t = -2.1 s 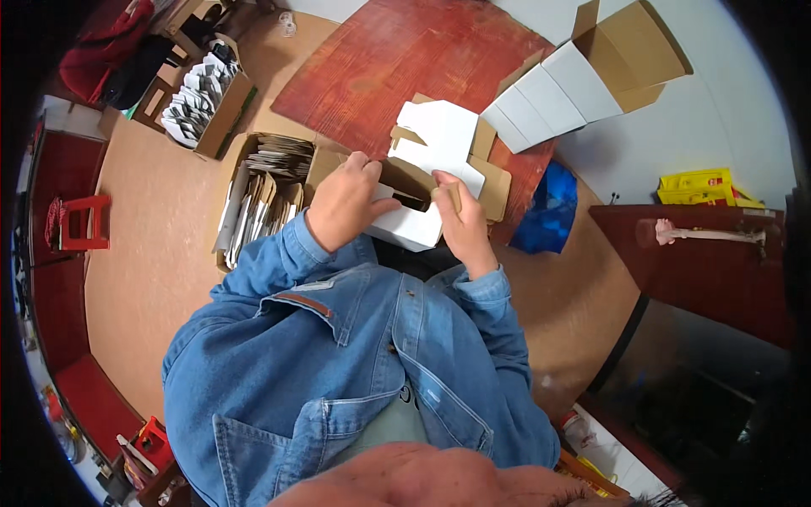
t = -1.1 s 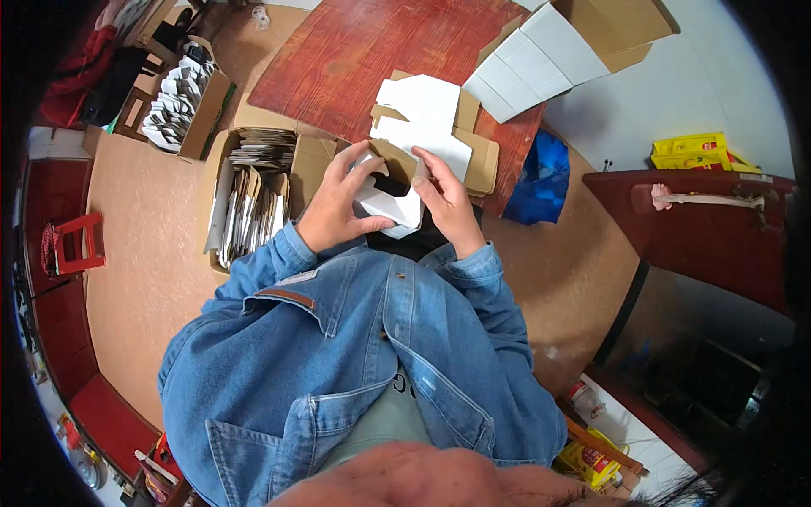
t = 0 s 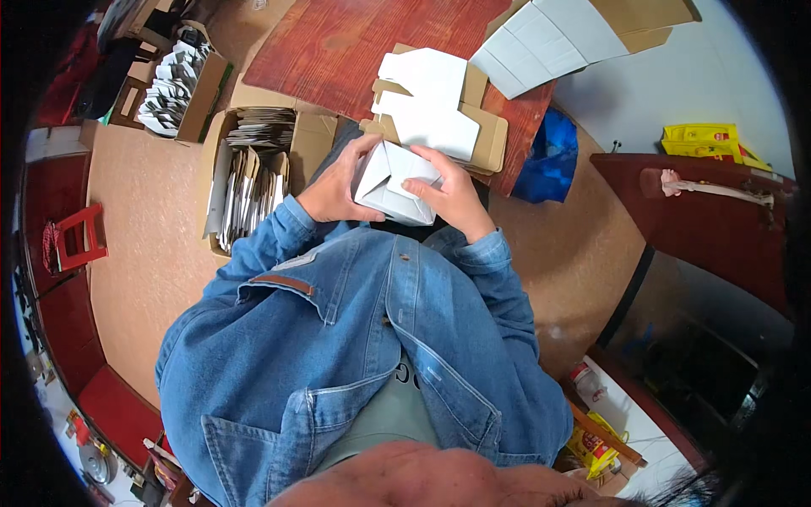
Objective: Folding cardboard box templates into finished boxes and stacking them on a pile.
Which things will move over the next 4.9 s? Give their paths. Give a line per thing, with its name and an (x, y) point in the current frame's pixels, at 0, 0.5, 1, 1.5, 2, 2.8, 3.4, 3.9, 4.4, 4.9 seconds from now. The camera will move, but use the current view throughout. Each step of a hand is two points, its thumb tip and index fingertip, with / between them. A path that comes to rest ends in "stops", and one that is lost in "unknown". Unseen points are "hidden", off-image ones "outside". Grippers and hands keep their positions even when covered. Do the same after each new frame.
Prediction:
white cardboard box: (397, 184) (396, 175) (412, 108) (419, 133) (467, 133) outside outside (642, 10) stops
white cardboard box: (428, 101) (428, 101) (428, 101) (428, 101) (428, 101) (428, 101) (428, 101) (432, 107) (430, 105) (415, 136)
left hand: (382, 220)/(380, 138) (383, 212)/(375, 130) (328, 103)/(356, 92) (374, 131)/(368, 104) (374, 121)/(384, 98) outside outside (390, 119)/(377, 110) (330, 102)/(338, 90) (375, 161)/(389, 150)
right hand: (408, 185)/(415, 150) (422, 169)/(429, 148) (468, 140)/(454, 141) (409, 184)/(422, 160) (477, 178)/(475, 169) (655, 15)/(656, 9) (648, 21)/(650, 14) (468, 136)/(481, 135) (483, 129)/(471, 116) (469, 152)/(462, 132)

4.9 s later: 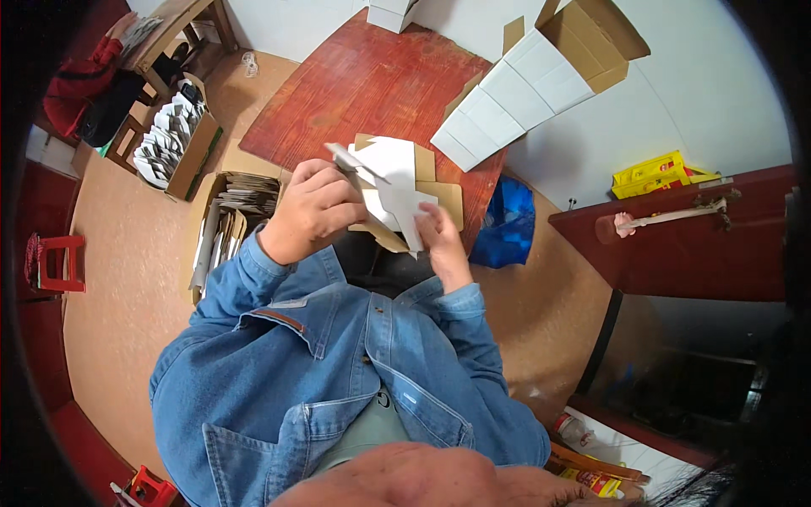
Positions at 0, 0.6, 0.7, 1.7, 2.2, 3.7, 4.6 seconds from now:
white cardboard box: (384, 203) (392, 219) (386, 221) (411, 244) (391, 237) (373, 250) (371, 255)
left hand: (353, 222)/(365, 213) (339, 253)/(356, 238) (341, 254)/(354, 240) (362, 241)/(381, 230) (324, 185)/(323, 200) (362, 257)/(367, 216) (357, 291)/(358, 234)
right hand: (429, 217)/(423, 201) (428, 211)/(424, 203) (423, 213)/(419, 206) (416, 224)/(417, 225) (441, 219)/(435, 214) (392, 240)/(391, 215) (388, 248)/(389, 233)

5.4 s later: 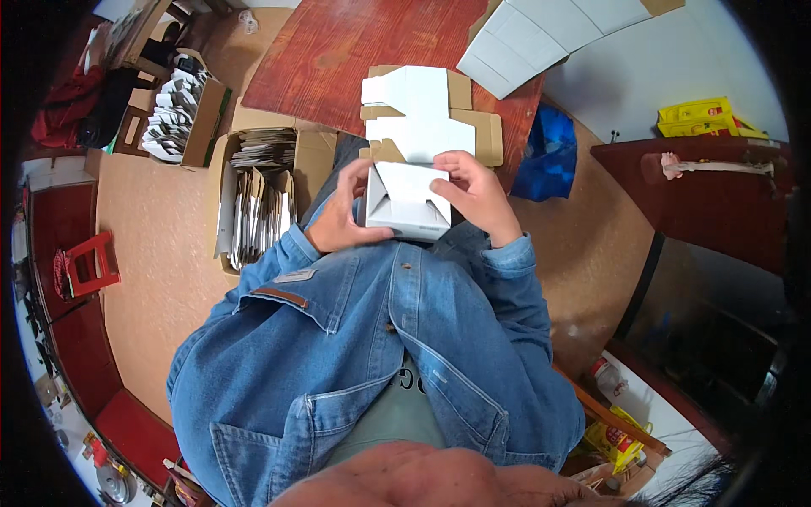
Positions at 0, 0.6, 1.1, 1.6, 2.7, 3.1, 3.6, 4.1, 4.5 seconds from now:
white cardboard box: (407, 200) (404, 135) (413, 149) (538, 98) outside outside outside stops
left hand: (391, 237)/(376, 161) (331, 123)/(362, 128) (366, 143)/(367, 132) (351, 73)/(354, 70) outside outside (366, 90)/(357, 90) (384, 157)/(366, 146) (357, 164)/(349, 136)
right hand: (430, 189)/(435, 166) (466, 142)/(448, 147) (417, 194)/(428, 179) (538, 162)/(541, 151) outside unknown

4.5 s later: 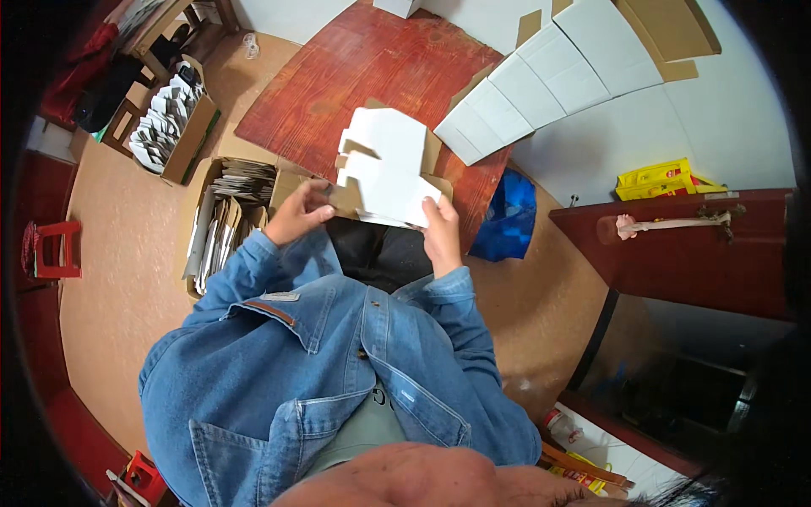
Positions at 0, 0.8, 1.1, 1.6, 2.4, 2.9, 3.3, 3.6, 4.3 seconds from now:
white cardboard box: (387, 171) (373, 205) (378, 210) (381, 222) (371, 228) (366, 231) (352, 235) stops
left hand: (332, 212)/(328, 184) (354, 230)/(369, 216) (362, 242)/(368, 233) (355, 236)/(365, 213) (363, 236)/(365, 203) (362, 241)/(367, 203) (359, 242)/(367, 210) (353, 240)/(370, 219) (356, 247)/(361, 234)
right hand: (428, 199)/(421, 189) (410, 230)/(401, 226) (388, 242)/(397, 200) (419, 206)/(415, 197) (423, 209)/(398, 197) (413, 209)/(388, 203) (376, 230)/(371, 208) (370, 232)/(369, 212) (363, 203)/(369, 210)

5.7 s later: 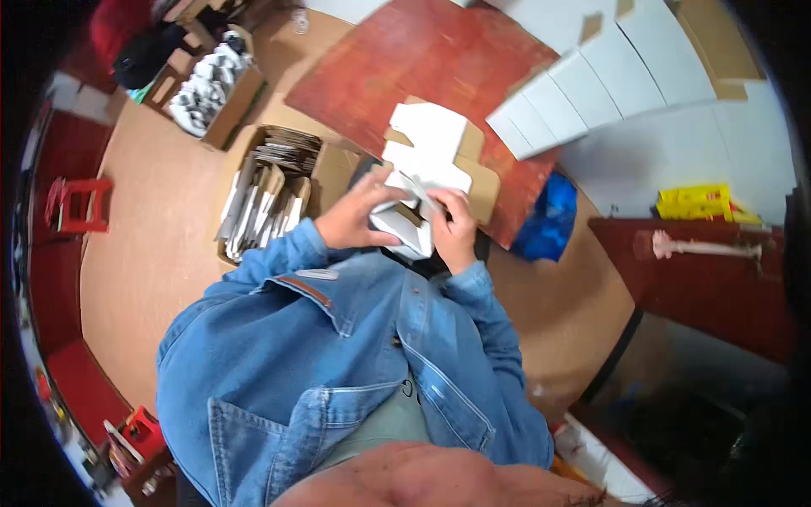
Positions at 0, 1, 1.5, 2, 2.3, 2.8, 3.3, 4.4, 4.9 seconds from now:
white cardboard box: (405, 215) (411, 219) (410, 212) (410, 209) (418, 195) (415, 216) (414, 222) (416, 217) (415, 183)
left hand: (396, 242)/(409, 198) (392, 249)/(401, 176) (397, 247)/(399, 169) (393, 241)/(401, 163) (394, 180)/(397, 153) (378, 241)/(402, 169) (383, 250)/(408, 178) (382, 244)/(402, 165) (387, 166)/(390, 159)
right hand: (439, 204)/(435, 194) (424, 218)/(432, 192) (418, 219)/(432, 185) (414, 226)/(433, 179) (438, 225)/(453, 177) (494, 219)/(476, 217) (424, 223)/(436, 195) (441, 235)/(444, 188) (455, 193)/(452, 192)

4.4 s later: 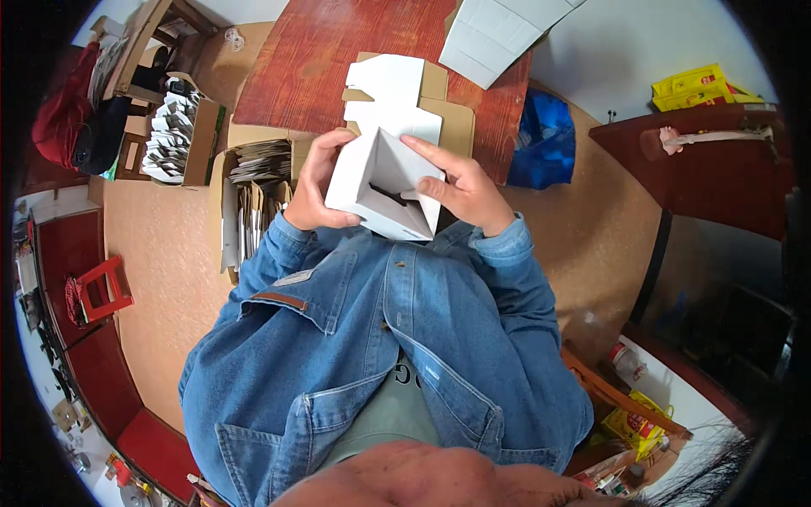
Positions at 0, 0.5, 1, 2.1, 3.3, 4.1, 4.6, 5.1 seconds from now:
white cardboard box: (387, 184) (384, 149) (394, 175) (381, 117) (378, 115) (379, 120) hidden hidden
left hand: (362, 224)/(356, 137) (343, 143)/(351, 135) (367, 227)/(401, 155) (355, 99)/(354, 85) (350, 103)/(349, 99) (317, 92)/(327, 102) outside unknown
right hand: (417, 194)/(407, 143) (430, 145)/(429, 145) (434, 143)/(437, 147) (386, 133)/(386, 136) (386, 129)/(386, 129) (423, 167)/(414, 162) unknown

